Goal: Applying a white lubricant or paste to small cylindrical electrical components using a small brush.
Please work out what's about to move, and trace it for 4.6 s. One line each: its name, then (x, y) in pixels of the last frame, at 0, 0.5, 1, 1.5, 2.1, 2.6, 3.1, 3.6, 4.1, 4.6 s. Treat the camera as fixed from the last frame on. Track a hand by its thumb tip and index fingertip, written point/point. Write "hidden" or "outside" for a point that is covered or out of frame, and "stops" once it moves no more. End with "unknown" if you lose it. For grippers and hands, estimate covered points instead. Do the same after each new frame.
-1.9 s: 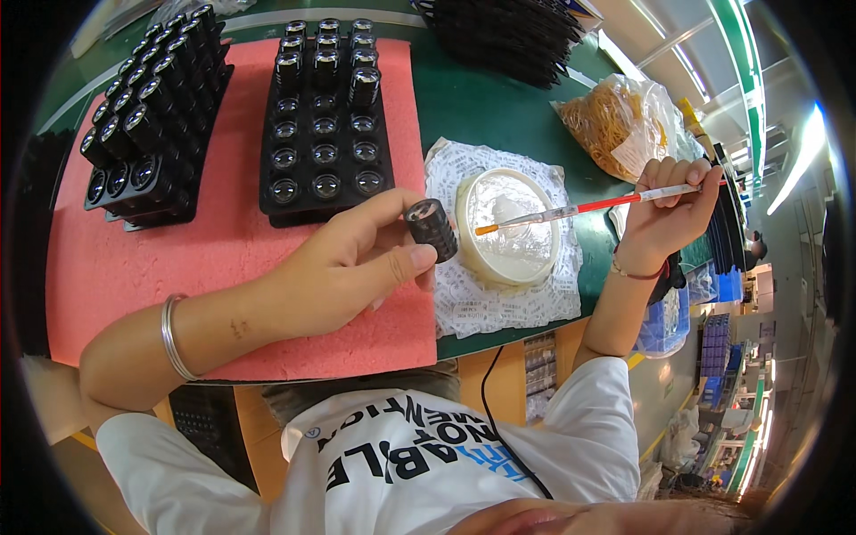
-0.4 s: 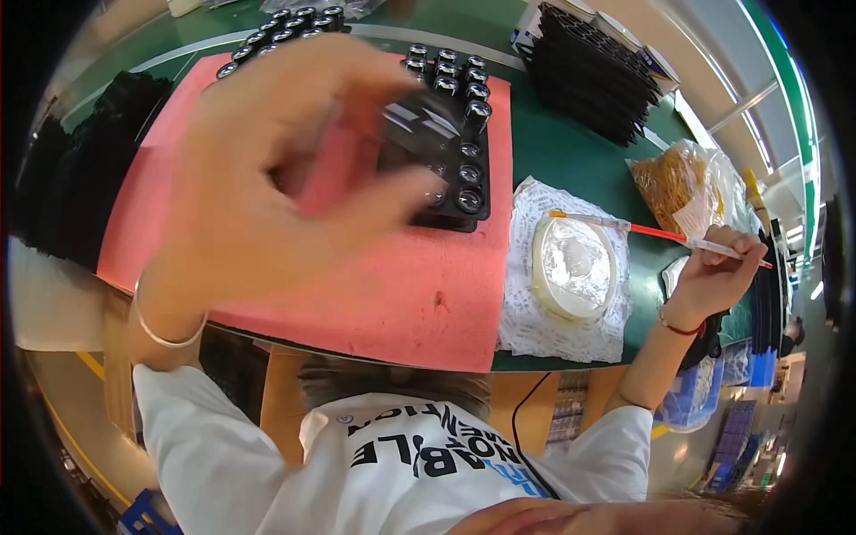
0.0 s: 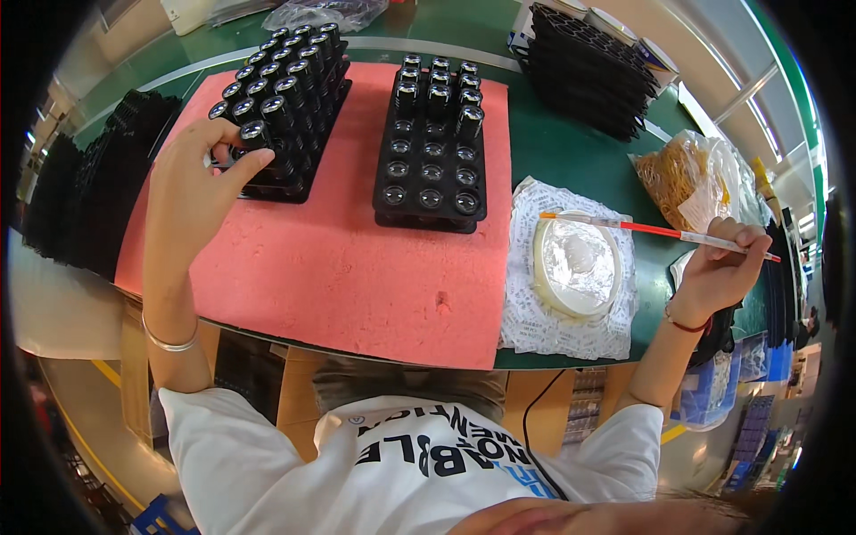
red-handled small brush: (662, 231) (660, 231) (661, 236) (676, 228) (668, 262) (658, 260) (655, 241) (656, 242) (635, 233) (634, 227)
black cylindrical component: (469, 123) (469, 123) (469, 123) (465, 119) (484, 294) (485, 303) (497, 270) (499, 257) (495, 232) (493, 225)
left hand: (258, 158)/(233, 144) (262, 155)/(234, 143) (355, 218)/(326, 185) (464, 129)/(436, 107) (453, 300)/(482, 270) (460, 314)/(475, 281) (489, 296)/(487, 262) (491, 283)/(490, 254) (498, 262)/(486, 238) (498, 254)/(484, 233)
right hand: (768, 242)/(740, 242) (769, 245)/(741, 240) (770, 252)/(740, 247) (776, 247)/(748, 240) (773, 246)/(743, 255) (761, 222)/(733, 234) (757, 233)/(729, 240) (762, 236)/(732, 237) (764, 230)/(733, 230) (756, 229)/(724, 226)

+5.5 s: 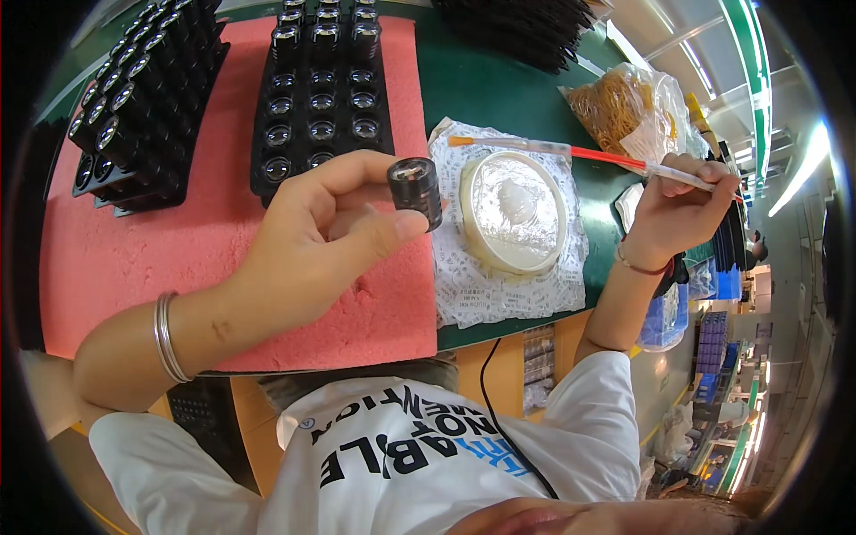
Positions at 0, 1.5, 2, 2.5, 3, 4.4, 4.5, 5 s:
red-handled small brush: (602, 156) (609, 151) (606, 148) (616, 150) (621, 153) (643, 228) (644, 237) (624, 212)
black cylindrical component: (416, 193) (424, 211) (37, 163) (89, 149) (88, 155) hidden hidden hidden
black cylindrical component: (285, 45) (285, 45) (285, 45) (285, 45) (285, 45) (389, 265) (389, 260) (391, 249)
left hand: (411, 224)/(417, 184) (411, 240)/(417, 178) (63, 160)/(48, 135) (102, 161)/(88, 158) (99, 170)/(84, 172) (373, 279)/(400, 243) (369, 282)/(394, 239) (384, 265)/(396, 229)
right hand: (738, 185)/(706, 175) (733, 177)/(706, 168) (735, 183)/(706, 174) (735, 194)/(708, 178) (739, 207)/(709, 183) (758, 263)/(718, 236) (761, 262)/(719, 242) (745, 211)/(702, 204)

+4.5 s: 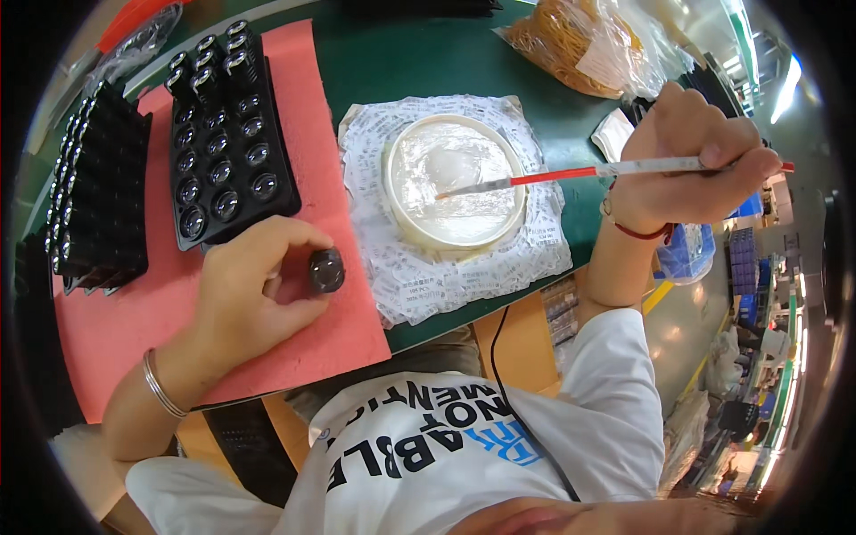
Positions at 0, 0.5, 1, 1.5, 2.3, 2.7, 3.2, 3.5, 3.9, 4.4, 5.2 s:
red-handled small brush: (609, 170) (577, 145) (567, 122) (526, 149) (525, 133) (543, 136) (522, 149) (508, 145) (509, 136) (530, 113) (531, 97)
black cylindrical component: (325, 270) (326, 261) (336, 216) (352, 218) (359, 215) (350, 215) (355, 217) (348, 212) (356, 211) (368, 217) (79, 247)
left hand: (311, 297)/(317, 251) (315, 279)/(313, 242) (313, 260)/(310, 231) (321, 275)/(306, 246) (315, 271)/(311, 240) (313, 270)/(299, 245) (322, 278)/(285, 250) (312, 268)/(288, 245) (311, 268)/(295, 239) (313, 287)/(302, 245) (61, 285)/(56, 283)
right hand: (776, 175)/(712, 156) (737, 106)/(676, 109) (744, 97)/(692, 93) (716, 81)/(660, 88) (691, 60)/(648, 73) (711, 70)/(661, 77) (710, 83)/(647, 89) (707, 81)/(645, 92) (686, 65)/(639, 81) (712, 80)/(664, 91) (696, 100)/(647, 102)

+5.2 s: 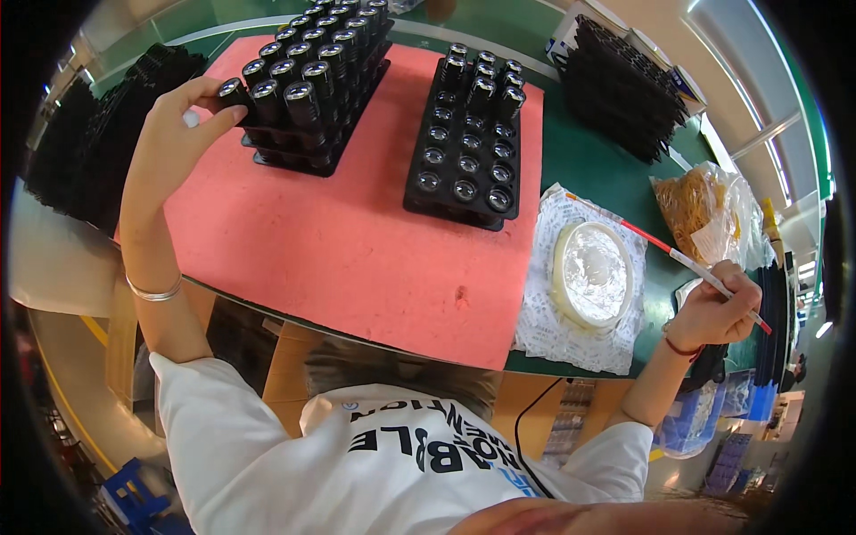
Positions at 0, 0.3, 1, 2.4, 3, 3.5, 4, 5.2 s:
red-handled small brush: (667, 249) (671, 250) (676, 250) (690, 255) (687, 262) (687, 262) (695, 265) (679, 318)
black cylindrical component: (453, 71) (453, 71) (453, 71) (453, 71) (453, 71) (453, 71) (453, 71) (496, 272)
black plastic tray with holes: hidden hidden (85, 148) (300, 52) stops
left hand: (231, 109)/(224, 102) (237, 112)/(229, 103) (102, 107)/(72, 143) (361, 23)/(290, 10) (369, 32)/(300, 13) (372, 29)/(295, 12) (444, 79)/(419, 37) (481, 278)/(501, 255)
right hand: (755, 290)/(727, 282) (755, 287)/(728, 283) (753, 290)/(728, 283) (756, 292)/(733, 280) (754, 305)/(732, 288) (755, 308)/(733, 289) (758, 301)/(734, 286) (765, 386)/(740, 344)

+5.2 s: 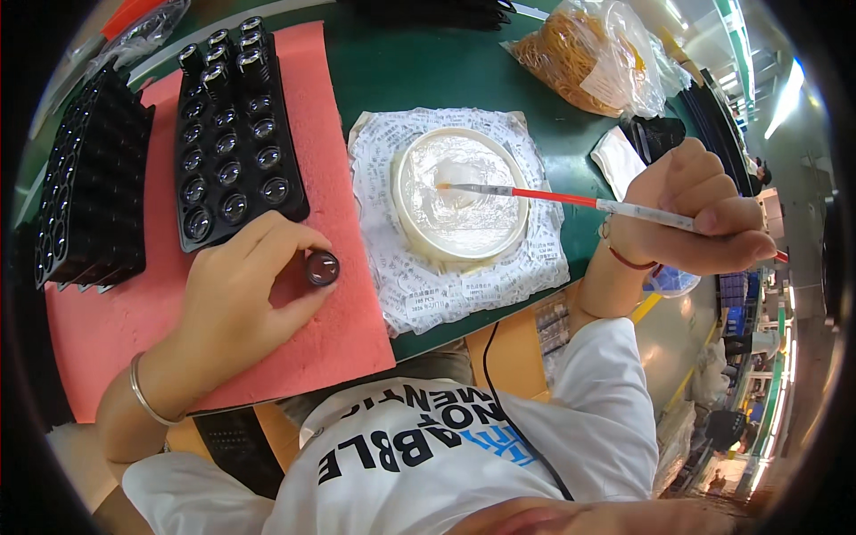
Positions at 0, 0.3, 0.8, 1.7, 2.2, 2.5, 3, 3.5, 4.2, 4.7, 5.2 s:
red-handled small brush: (602, 205) (595, 202) (564, 148) (516, 145) (522, 142) (524, 137) (544, 149) (536, 154) (539, 152) (528, 151) (513, 146)
black cylindrical component: (321, 269) (333, 275) (341, 270) (322, 229) stops
left hand: (312, 283)/(312, 250) (312, 291)/(322, 253) (331, 306)/(333, 261) (321, 271)/(318, 245) (322, 273)/(326, 236) (321, 271)/(325, 231) (321, 272)/(322, 228) (328, 275)/(321, 236) (322, 263)/(323, 226) stops
right hand: (764, 266)/(708, 215) (759, 252)/(695, 212) (727, 106)/(680, 117) (689, 80)/(640, 94) (688, 79)/(644, 94) (689, 81)/(646, 96) (695, 81)/(658, 98) (692, 80)/(652, 98) (693, 80)/(654, 97) (696, 84)/(649, 101) (685, 80)/(641, 96)

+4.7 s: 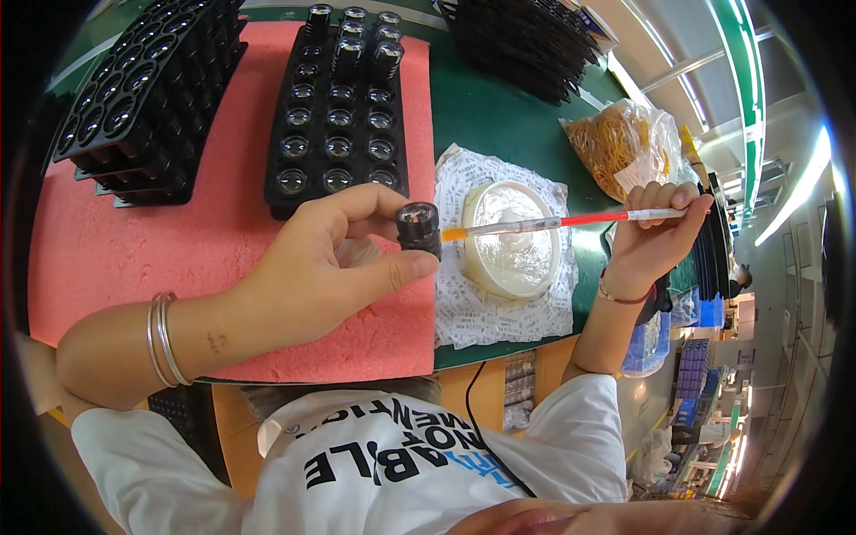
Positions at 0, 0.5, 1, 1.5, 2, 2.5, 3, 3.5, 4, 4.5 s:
red-handled small brush: (578, 221) (569, 213) (574, 207) (579, 206) (578, 212) (592, 189) (581, 173) (573, 184) (568, 187) (579, 201)
black cylindrical component: (419, 231) (417, 231) (419, 231) (420, 232) (420, 234) (421, 230) (416, 216) stops
left hand: (425, 266)/(423, 231) (426, 264)/(421, 232) (423, 264)/(430, 233) (422, 265)/(424, 234) (428, 267)/(426, 238) (425, 260)/(427, 229) (415, 248)/(423, 213) (425, 249)/(414, 218) (425, 251)/(412, 218) (423, 259)/(410, 221)
right hand: (712, 202)/(677, 207) (705, 198)/(672, 203) (704, 197)/(672, 200) (707, 197)/(676, 200) (708, 202)/(681, 204) (710, 200)/(687, 198) (704, 195)/(684, 188) (700, 194)/(682, 185) (694, 193)/(678, 186) (701, 191)/(680, 191)

